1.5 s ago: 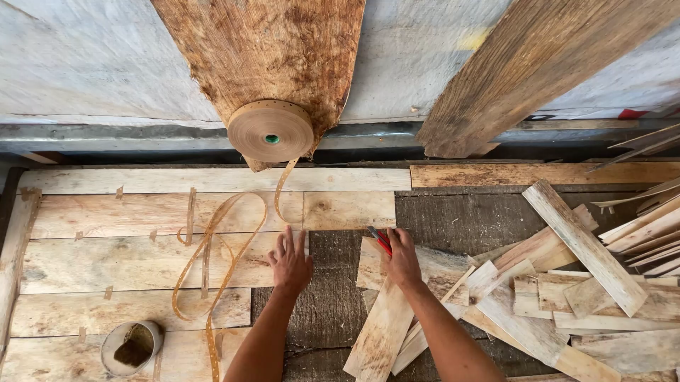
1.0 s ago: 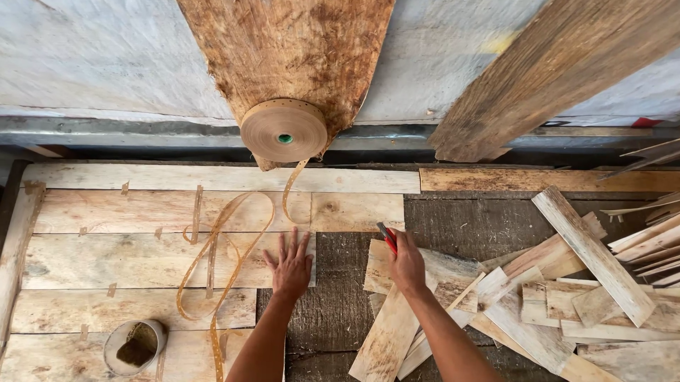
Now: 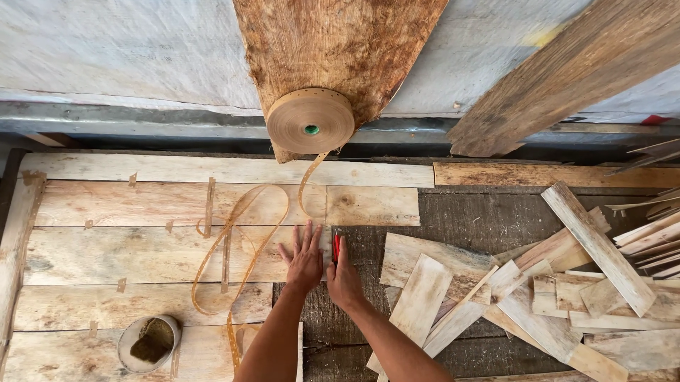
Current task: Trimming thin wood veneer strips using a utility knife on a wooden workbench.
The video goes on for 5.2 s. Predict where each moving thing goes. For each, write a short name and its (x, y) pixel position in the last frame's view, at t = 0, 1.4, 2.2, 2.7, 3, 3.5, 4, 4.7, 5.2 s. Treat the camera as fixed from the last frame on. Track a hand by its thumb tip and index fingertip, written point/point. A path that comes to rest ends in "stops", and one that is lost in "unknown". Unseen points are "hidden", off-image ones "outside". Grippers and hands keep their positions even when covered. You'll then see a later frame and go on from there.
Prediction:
red utility knife: (337, 249) (331, 243) (331, 244) (331, 243) (330, 242) (350, 240) (337, 238) (345, 227) (344, 227)
right hand: (330, 264)/(348, 237) (321, 262)/(338, 233) (321, 262)/(338, 233) (321, 262)/(339, 231) (321, 261)/(338, 232) (354, 250)/(354, 231) (343, 255)/(341, 231) (354, 233)/(344, 222) (353, 231)/(343, 221)

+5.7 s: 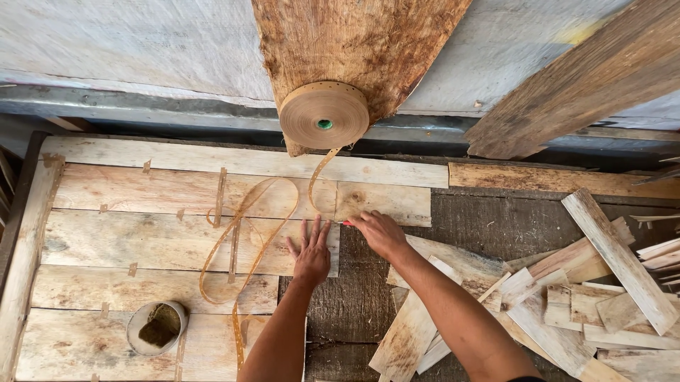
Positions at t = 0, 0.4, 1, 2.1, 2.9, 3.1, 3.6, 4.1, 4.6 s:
red utility knife: (350, 223) (352, 223) (369, 225) (343, 239) (343, 237) (342, 236) (340, 236) (339, 238) (350, 241)
right hand: (371, 228)/(352, 216) (373, 227)/(351, 217) (378, 231)/(371, 219) (340, 246)/(349, 232) (335, 249)/(352, 229) (333, 244)/(349, 228) (333, 247)/(348, 228) (333, 247)/(346, 231) (350, 248)/(351, 244)

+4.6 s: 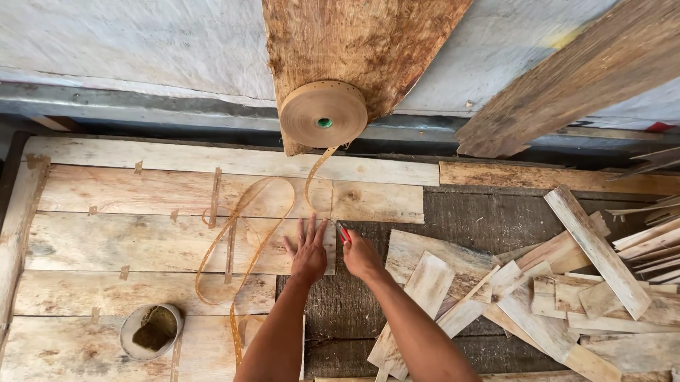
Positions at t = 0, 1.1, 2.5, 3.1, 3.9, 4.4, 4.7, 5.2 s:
red utility knife: (345, 236) (349, 220) (366, 218) (354, 224) (348, 222) (355, 206) (368, 216) (368, 216)
right hand: (346, 242)/(346, 238) (362, 225)/(349, 216) (380, 223)/(366, 215) (361, 230)/(352, 216) (354, 227)/(346, 214) (361, 216)/(360, 200) (330, 229)/(329, 216) (326, 229)/(329, 221)

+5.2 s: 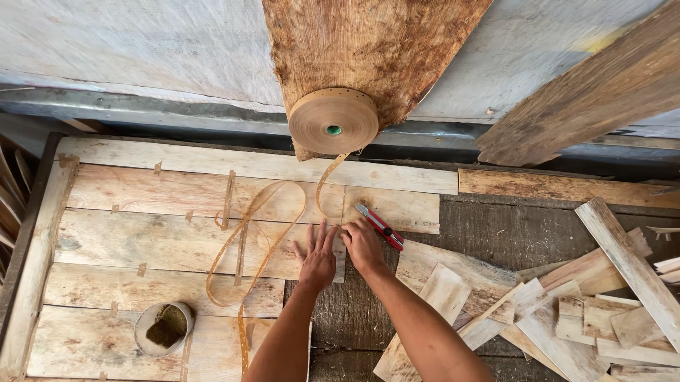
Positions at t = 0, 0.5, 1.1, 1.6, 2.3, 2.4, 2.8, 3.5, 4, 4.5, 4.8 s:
red utility knife: (380, 227) (380, 227) (380, 227) (380, 227) (380, 227) (380, 227) (389, 224) (368, 228) (368, 230) (375, 250) (375, 250)
left hand: (328, 256)/(335, 225) (327, 256)/(334, 225) (326, 257)/(333, 226) (325, 258)/(331, 238) (343, 256)/(339, 242) (348, 250)/(342, 238) (358, 231)/(348, 234) (346, 233)/(346, 234) (347, 233)/(346, 235) (343, 239)/(340, 218) (344, 239)/(344, 219)
right hand: (340, 237)/(344, 229) (361, 230)/(362, 228) (358, 233)/(358, 230) (343, 313)/(345, 314) (366, 296)/(365, 296) (379, 284)/(377, 283) (398, 240)/(403, 223) (383, 240)/(378, 224) (387, 239)/(377, 226) (395, 239)/(403, 220) (414, 234)/(434, 214)

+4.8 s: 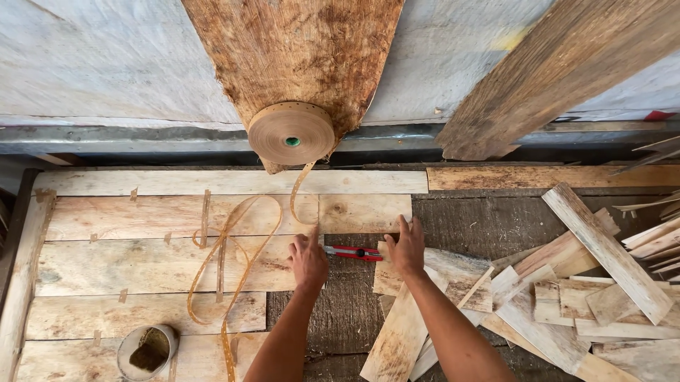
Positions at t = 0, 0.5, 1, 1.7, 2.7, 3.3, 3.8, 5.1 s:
thin veneer sliver: (473, 291) (473, 291) (473, 291) (473, 291) (473, 291) (473, 291) (454, 311) (403, 335)
narrow veneer strip: hidden hidden hidden hidden outside outside outside (419, 330)
short veneer piece with knot: (365, 213) (366, 215) (365, 214) (363, 214) (361, 241) stops
left hand: (318, 246)/(317, 227) (317, 251)/(317, 226) (312, 252)/(315, 226) (305, 259)/(310, 226) (328, 314)/(322, 290) (339, 354)/(337, 326) (361, 347)/(353, 323) (389, 329)/(383, 319)
right hand: (385, 235)/(403, 214) (402, 225)/(409, 213) (397, 228)/(405, 216) (405, 232)/(404, 215) (427, 299)/(428, 281) (407, 337)/(412, 316) (453, 312)/(471, 309) (426, 337)/(423, 329)

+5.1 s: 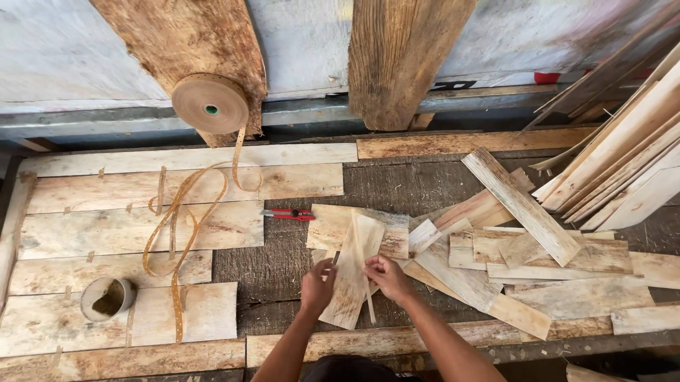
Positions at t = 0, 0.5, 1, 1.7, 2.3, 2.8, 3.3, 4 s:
red utility knife: (289, 214) (289, 214) (289, 214) (289, 214) (289, 214) (289, 214) (289, 214) (301, 236)
wide veneer piece with dark stains: (359, 229) (359, 229) (359, 229) (363, 229) (405, 196) (381, 203) (355, 218) (361, 216)
pale veneer plank with brown patch: (351, 273) (351, 273) (351, 273) (351, 273) (351, 270) (350, 273) (364, 279) (364, 279)
thin veneer sliver: (335, 260) (280, 284) (216, 305) (201, 295) stops
narrow veneer strip: (362, 267) (321, 296) (326, 301) (315, 307) (329, 257) (294, 306) (317, 293) (317, 293)
left hand: (335, 266)/(331, 260) (286, 281)/(285, 280) (232, 285)/(217, 289) (327, 259)/(315, 241) (345, 265)/(332, 245) (351, 260)/(332, 243) (298, 237)/(293, 215) (305, 246)/(300, 233)
right hand: (365, 269)/(364, 265) (326, 284)/(325, 282) (327, 267)/(326, 263) (407, 243)/(413, 237) (450, 225)/(450, 223) (431, 225)/(429, 219) (410, 226)/(408, 221) (414, 227)/(414, 220)

